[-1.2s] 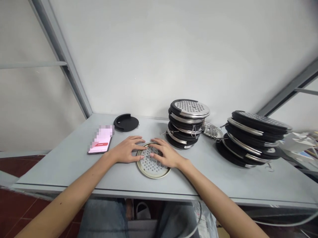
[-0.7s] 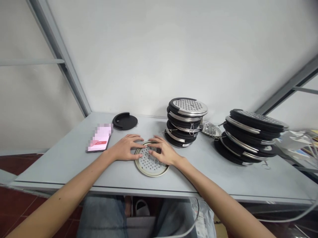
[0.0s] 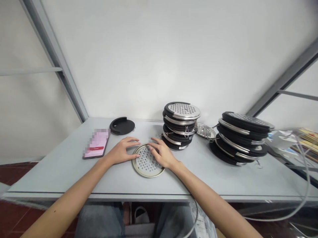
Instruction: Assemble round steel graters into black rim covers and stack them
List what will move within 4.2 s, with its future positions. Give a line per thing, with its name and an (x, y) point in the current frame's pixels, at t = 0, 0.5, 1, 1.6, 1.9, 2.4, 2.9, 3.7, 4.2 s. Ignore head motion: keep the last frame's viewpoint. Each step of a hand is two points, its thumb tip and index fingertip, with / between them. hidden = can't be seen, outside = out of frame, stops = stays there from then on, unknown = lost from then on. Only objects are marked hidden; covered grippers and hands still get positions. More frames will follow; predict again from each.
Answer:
gold-rimmed perforated steel tray: (148, 161) (146, 155) (146, 155) (146, 152) (148, 145) hidden hidden hidden hidden
shiny perforated steel grater lid: (205, 131) (205, 131) (204, 132) (197, 125) (226, 91) (147, 137) (146, 143) (144, 146) (146, 147)
left hand: (139, 156)/(142, 145) (126, 136)/(124, 131) (128, 138)/(126, 132) (139, 163)/(142, 143) (139, 152)/(140, 140) (139, 155)/(128, 125) (140, 158)/(137, 133) (136, 159)/(136, 135) (139, 161)/(138, 140)
right hand: (150, 148)/(146, 144) (212, 139)/(207, 136) (195, 137)/(193, 133) (201, 124)/(199, 122) (236, 109)/(235, 104) (164, 136)/(161, 134) (160, 147)/(160, 138) (155, 153)/(157, 141) (152, 158)/(157, 140)

